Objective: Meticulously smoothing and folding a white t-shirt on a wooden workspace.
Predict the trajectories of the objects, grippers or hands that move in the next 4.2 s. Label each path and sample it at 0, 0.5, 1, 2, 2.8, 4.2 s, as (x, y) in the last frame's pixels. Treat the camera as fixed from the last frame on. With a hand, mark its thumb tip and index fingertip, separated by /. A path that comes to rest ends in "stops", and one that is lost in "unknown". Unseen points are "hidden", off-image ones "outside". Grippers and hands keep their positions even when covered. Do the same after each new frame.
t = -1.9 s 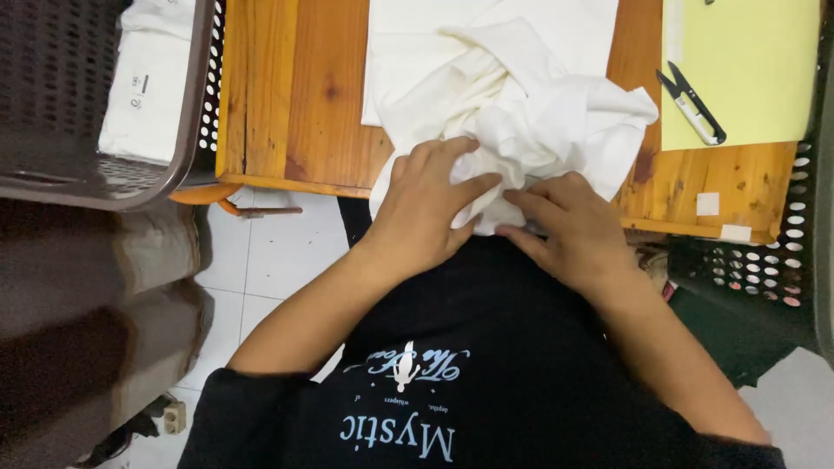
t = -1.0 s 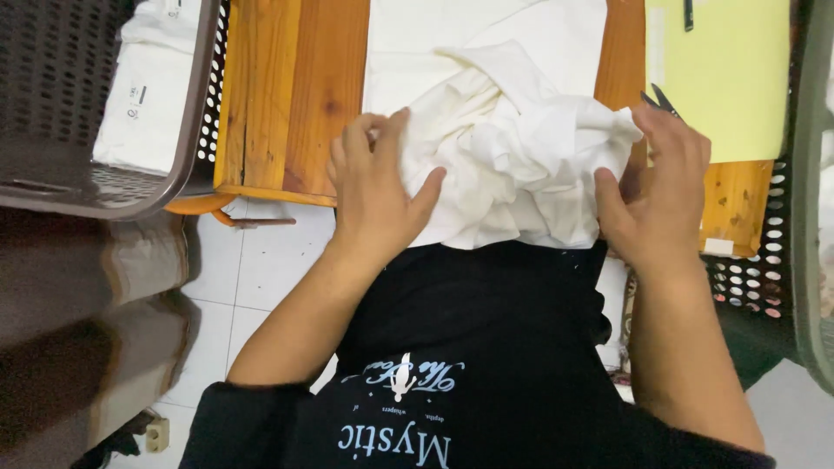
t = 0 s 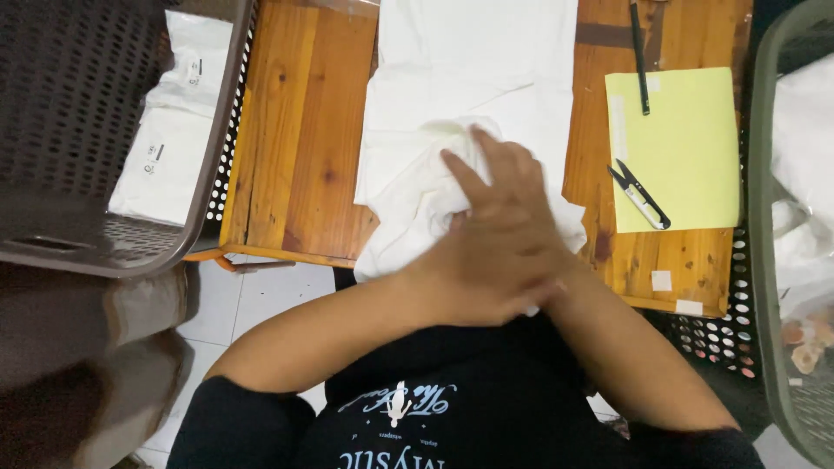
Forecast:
crumpled white t-shirt: (450, 195) (459, 213) (464, 221) (471, 210) (464, 198) (458, 211)
flat stack of white garments: (472, 65) (472, 65) (472, 65) outside outside outside
left hand: (560, 306)/(549, 270) (402, 245)/(395, 233) (471, 269)/(495, 248) (438, 43)/(430, 44) (467, 16)/(452, 5) (398, 147)/(409, 119)
right hand: (466, 212)/(450, 154) (523, 277)/(513, 253) (525, 230)/(549, 183) (503, 55)/(545, 27) (506, 27)/outside (466, 170)/(501, 106)

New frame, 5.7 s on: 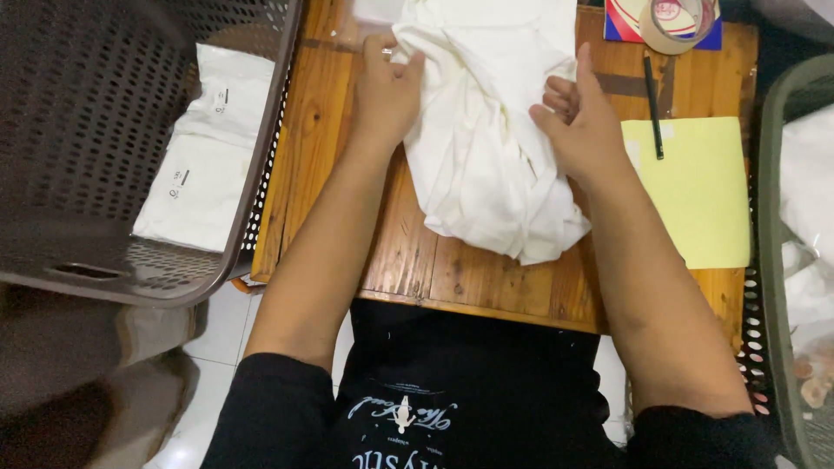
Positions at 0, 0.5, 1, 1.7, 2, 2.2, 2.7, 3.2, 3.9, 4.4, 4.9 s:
crumpled white t-shirt: (493, 143) (487, 145) (501, 175) (505, 167) (498, 164) (488, 174) (482, 177) (484, 178) (480, 178) (487, 180) (503, 174)
flat stack of white garments: (489, 13) (446, 58) stops
left hand: (416, 55)/(401, 51) (480, 233)/(471, 243) (395, 218)/(394, 218) (399, 172)/(410, 145) (390, 174)/(403, 149) (374, 174)/(385, 145) (443, 227)/(452, 189) (423, 225)/(411, 209) (369, 228)/(380, 215) (493, 273)/(512, 245) (521, 282)/(520, 250)
right hand: (535, 110)/(591, 47) (561, 209)/(562, 184) (646, 222)/(652, 224) (512, 254)/(508, 241) (508, 244)/(515, 240) (495, 284)/(511, 284) (550, 256)/(566, 204) (577, 285)/(596, 244) (657, 260)/(653, 241) (641, 255)/(641, 235) (681, 238)/(699, 216)

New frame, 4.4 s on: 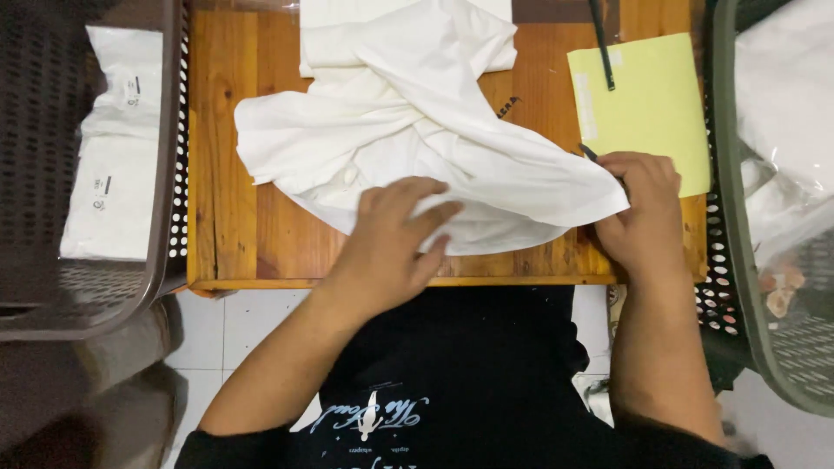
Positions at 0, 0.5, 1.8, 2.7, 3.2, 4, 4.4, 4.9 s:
crumpled white t-shirt: (427, 137) (446, 127) (434, 131) (432, 131) (432, 129) (418, 144) (396, 150) (399, 140)
left hand: (444, 239)/(460, 205) (476, 244)/(471, 209) (573, 183)/(594, 185) (593, 182)/(612, 175) (592, 173)/(619, 159) (417, 246)/(428, 239) (340, 231)/(355, 214) (343, 191)/(337, 157)
right hand: (600, 195)/(598, 174) (638, 171)/(655, 144) (640, 202)/(638, 202) (592, 239)/(671, 182) (642, 209)/(654, 201) (508, 276)/(504, 263) (499, 188)/(507, 177) (502, 138)/(487, 148)

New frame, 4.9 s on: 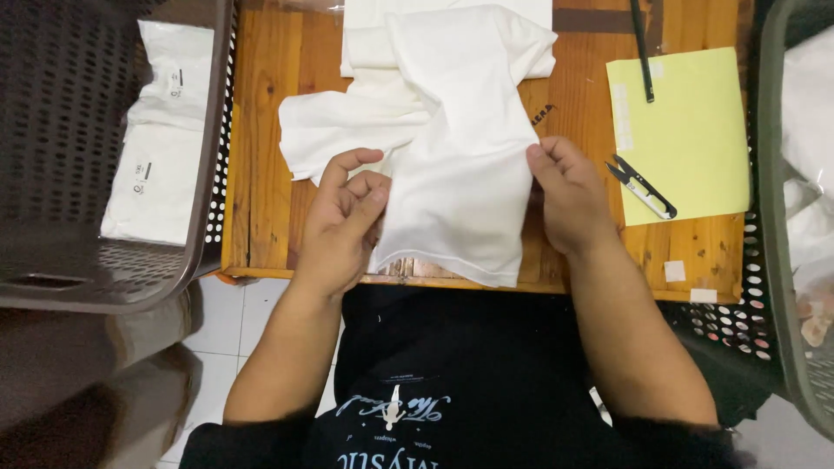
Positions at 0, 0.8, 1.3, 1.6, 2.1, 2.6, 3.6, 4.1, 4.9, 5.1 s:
crumpled white t-shirt: (437, 143) (454, 139) (463, 142) (457, 142) (454, 149) (453, 156) (458, 147) (463, 151) (445, 151) (448, 155)
left hand: (381, 190)/(376, 157) (445, 217)/(439, 179) (436, 205)/(438, 186) (426, 238)/(435, 211) (427, 271)/(442, 264) (472, 458)/(476, 452) (344, 213)/(359, 204) (374, 201)/(362, 180) (353, 223)/(364, 215) (336, 230)/(346, 230)
right hand: (539, 146)/(522, 156) (566, 143)/(567, 128) (426, 187)/(409, 104) unknown

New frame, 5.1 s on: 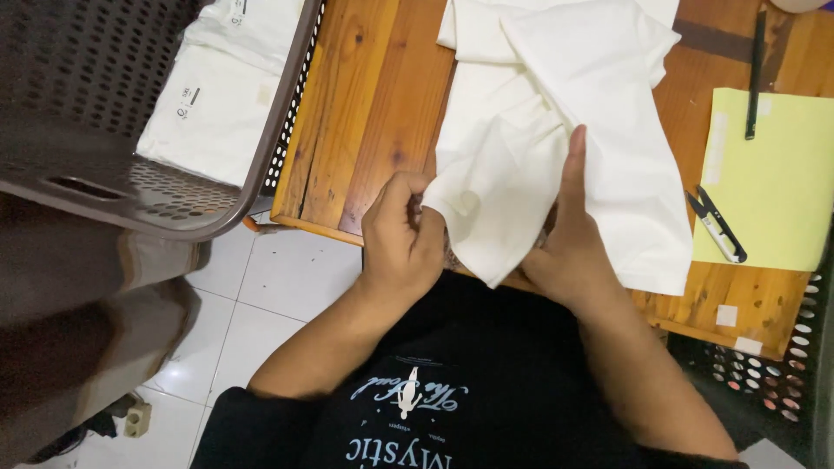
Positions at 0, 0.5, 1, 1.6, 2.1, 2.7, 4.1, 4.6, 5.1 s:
crumpled white t-shirt: (563, 150) (564, 154) (549, 161) (553, 166) (545, 168) (543, 177) (560, 180) (569, 178) (576, 176)
left hand: (425, 203)/(435, 205) (433, 209)/(435, 180) (413, 202)/(412, 193) (453, 251)/(462, 251) (378, 182)/(387, 198) (364, 177)/(366, 178) (577, 291)/(609, 280) (544, 273)/(571, 274) (486, 269)/(504, 232)
right hand: (497, 236)/(582, 132) (467, 246)/(547, 153) (515, 259)/(553, 178) (631, 191)/(654, 192) (533, 278)/(534, 246) (582, 306)/(593, 275) (714, 271)/(737, 281) (727, 273)/(771, 267) (735, 274)/(793, 269)

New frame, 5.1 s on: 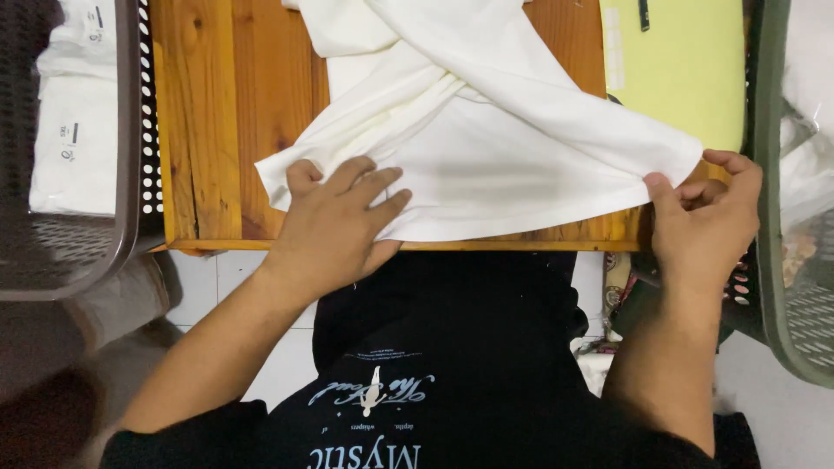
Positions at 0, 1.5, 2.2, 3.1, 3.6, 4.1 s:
crumpled white t-shirt: (469, 117) (435, 121) (432, 118) (440, 119) (433, 128) (445, 129)
left hand: (401, 240)/(407, 196) (247, 178)/(207, 142) (240, 145)/(239, 140) (259, 176)/(224, 153) (392, 248)/(390, 232) (424, 237)/(431, 227)
right hand: (655, 178)/(708, 159) (415, 219)/(410, 202) (410, 222)/(408, 203) (435, 251)/(426, 194) (472, 252)/(471, 219) (483, 251)/(482, 227)

